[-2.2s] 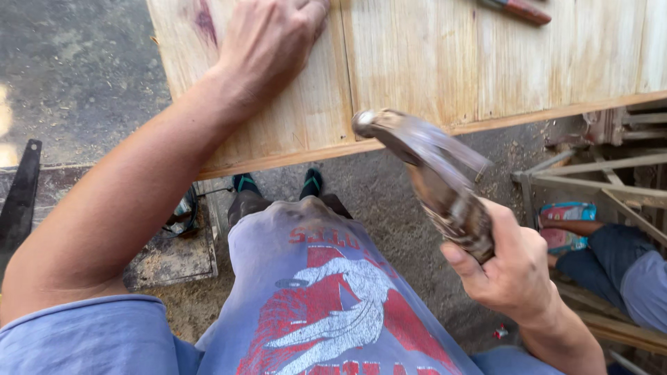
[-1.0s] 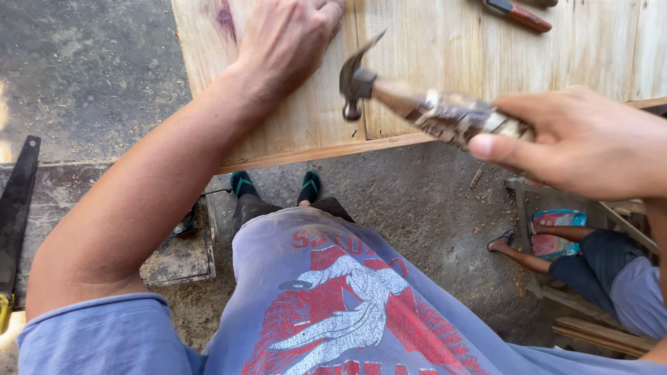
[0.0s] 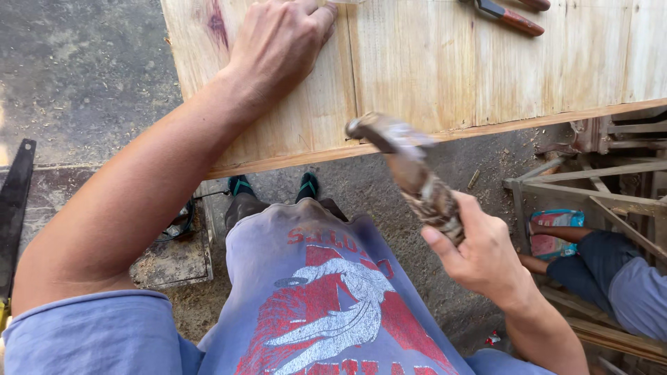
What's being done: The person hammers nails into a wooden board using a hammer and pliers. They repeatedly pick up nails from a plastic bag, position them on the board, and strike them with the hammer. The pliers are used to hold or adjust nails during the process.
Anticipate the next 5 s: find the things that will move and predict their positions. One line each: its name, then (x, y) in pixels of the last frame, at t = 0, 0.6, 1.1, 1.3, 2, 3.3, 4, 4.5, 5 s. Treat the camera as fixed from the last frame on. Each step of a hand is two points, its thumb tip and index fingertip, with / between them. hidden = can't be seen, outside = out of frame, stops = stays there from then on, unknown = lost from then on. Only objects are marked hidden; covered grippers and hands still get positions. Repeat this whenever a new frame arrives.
claw hammer with wrapped wooden handle: (415, 177) (464, 161) (418, 155) (429, 169) (460, 183) (413, 121) (454, 64) (418, 47) (418, 47)
red-handled pincer pliers: (508, 10) (508, 10) (508, 10) (508, 10) (508, 10) (508, 10) (508, 10) outside (526, 77)
left hand: (319, 16)/(319, 12) (314, 14)/(316, 11) (316, 17)/(319, 10) (315, 18)/(318, 12) (318, 18)/(312, 14) (321, 13)/(319, 13) (324, 14)/(321, 5) (328, 21)/outside (453, 91)/(455, 33)
right hand: (429, 228)/(447, 193) (455, 229)/(470, 205) (440, 207)/(436, 206) (436, 225)/(450, 200) (444, 237)/(469, 204) (455, 186)/(489, 163) (451, 114)/(491, 83) (502, 13)/outside (499, 53)/(515, 39)

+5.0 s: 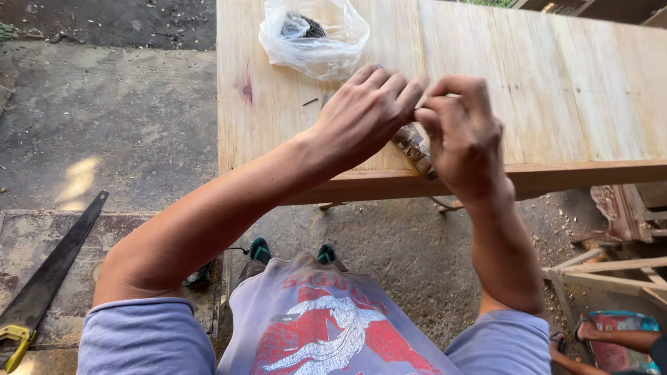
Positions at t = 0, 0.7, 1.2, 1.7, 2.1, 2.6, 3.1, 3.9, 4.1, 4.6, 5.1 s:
claw hammer with wrapped wooden handle: (409, 141) (409, 141) (409, 141) (409, 141) (409, 141) (409, 141) (409, 141) (409, 141) (406, 121) (435, 168) (392, 206)
red-handled pincer pliers: (422, 107) (331, 128) (334, 112) (352, 112) (325, 101) hidden hidden (340, 44) (339, 53) (317, 69) (317, 93)
left hand: (407, 137)/(399, 98) (351, 131)/(356, 120) (361, 151)/(364, 116) (357, 156)/(352, 153) (338, 143)/(336, 102) (370, 131)/(384, 114) (373, 123)/(372, 109) (346, 82)/(357, 58) (350, 78)/(350, 61) (331, 115)/(314, 89) (331, 147)/(321, 99)
right hand: (425, 106)/(442, 100) (385, 136)/(362, 144) (395, 133)/(365, 137) (410, 129)/(389, 139) (396, 139)/(352, 144) (389, 93)/(347, 96) (392, 88)/(364, 85) (418, 140)/(450, 97) (415, 166)/(445, 128) (427, 216)/(433, 205) (407, 247)/(415, 227)

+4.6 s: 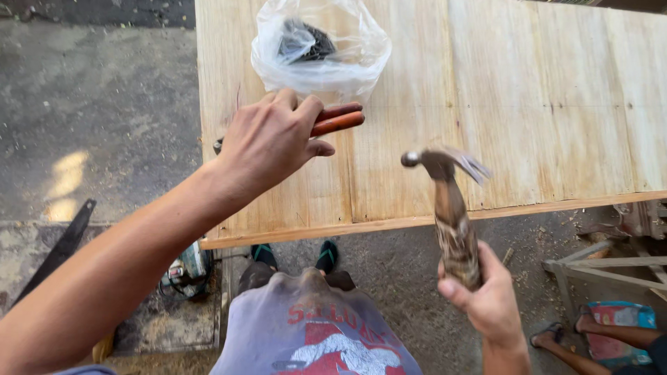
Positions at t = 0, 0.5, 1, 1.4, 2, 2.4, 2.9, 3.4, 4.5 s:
claw hammer with wrapped wooden handle: (451, 214) (396, 260) (417, 260) (443, 275) (419, 259) (396, 249) (517, 173) (510, 162) (495, 153)
red-handled pincer pliers: (307, 123) (313, 141) (313, 143) (312, 144) (313, 144) (313, 144) (315, 95) (408, 162) (398, 163)
small dark nail: (307, 139) (307, 139) (307, 139) (307, 139) (307, 139) (307, 139) (307, 139) (307, 139) (173, 173)
left hand: (328, 152)/(307, 119) (329, 184)/(317, 125) (327, 182)/(317, 127) (327, 182)/(317, 127) (329, 182)/(320, 130) (329, 182)/(318, 128) (343, 108)/(314, 71) (401, 143)/(391, 115) (179, 166)/(173, 162)
right hand: (439, 275)/(445, 254) (415, 312)/(424, 282) (423, 312)/(440, 284) (424, 312)/(441, 277) (420, 303)/(437, 270) (421, 296)/(435, 266) (498, 206)/(539, 196) (484, 190)/(527, 179) (484, 192)/(521, 187)

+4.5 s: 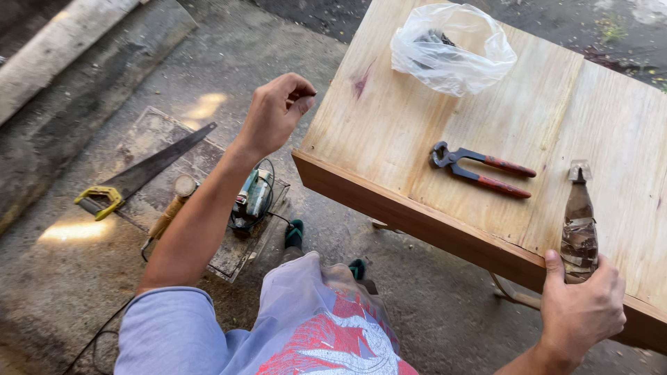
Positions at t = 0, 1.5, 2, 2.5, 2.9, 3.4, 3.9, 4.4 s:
claw hammer with wrapped wooden handle: (578, 221) (629, 257) (623, 256) (616, 254) (615, 287) (620, 276) (635, 258) (604, 243)
left hand: (314, 99)/(311, 94) (328, 157)/(336, 111) (325, 159)/(328, 111) (318, 164)/(329, 113) (318, 164)/(327, 115) (323, 159)/(330, 115) (330, 139)/(333, 112) (303, 111)/(312, 102)
right hand: (550, 262)/(595, 275) (591, 289)/(648, 310) (581, 288)/(631, 312) (575, 284)/(623, 313) (582, 312)/(625, 331) (583, 305)/(628, 324) (584, 289)/(617, 309) (573, 277)/(607, 295)

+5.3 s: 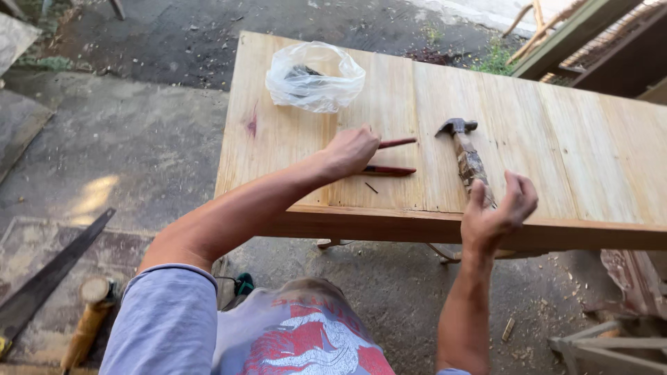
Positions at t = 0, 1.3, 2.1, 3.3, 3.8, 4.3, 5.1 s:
red-handled pincer pliers: (373, 157) (246, 164) (242, 170) hidden hidden hidden (259, 142)
left hand: (366, 147)/(368, 142) (241, 180)/(241, 162) (237, 189)/(238, 174) (266, 136)/(273, 121) unknown
right hand: (474, 182)/(501, 177) (270, 152)/(252, 174) (254, 160)/(255, 185) unknown

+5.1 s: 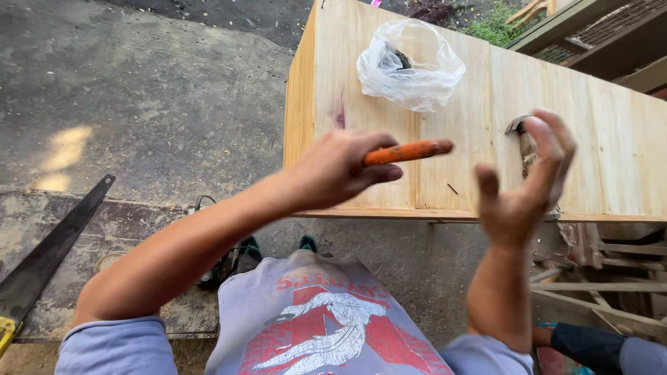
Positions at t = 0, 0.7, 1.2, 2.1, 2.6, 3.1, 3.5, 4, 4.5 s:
claw hammer with wrapped wooden handle: (527, 156) (502, 177) (410, 221) (412, 225) (466, 196) (525, 221) (529, 224) (525, 211) (543, 201)
red-handled pincer pliers: (384, 155) (328, 93) (328, 88) (332, 99) (322, 93) (378, 152) (430, 195) (418, 203) (426, 204)
left hand: (398, 177)/(393, 156) (333, 98)/(326, 85) (341, 95)/(320, 74) (342, 98)/(329, 89) (330, 101)/(316, 85) (390, 171)/(374, 138) (440, 209)/(437, 178) (435, 189)/(427, 181) (429, 191)/(425, 184)
right hand: (494, 173)/(531, 131) (486, 228)/(479, 218) (411, 260)/(422, 222) (407, 256)/(416, 220) (456, 242)/(464, 224) (507, 257)/(513, 248) (519, 249)/(512, 243) (519, 240)/(509, 231) (531, 232)/(522, 224)

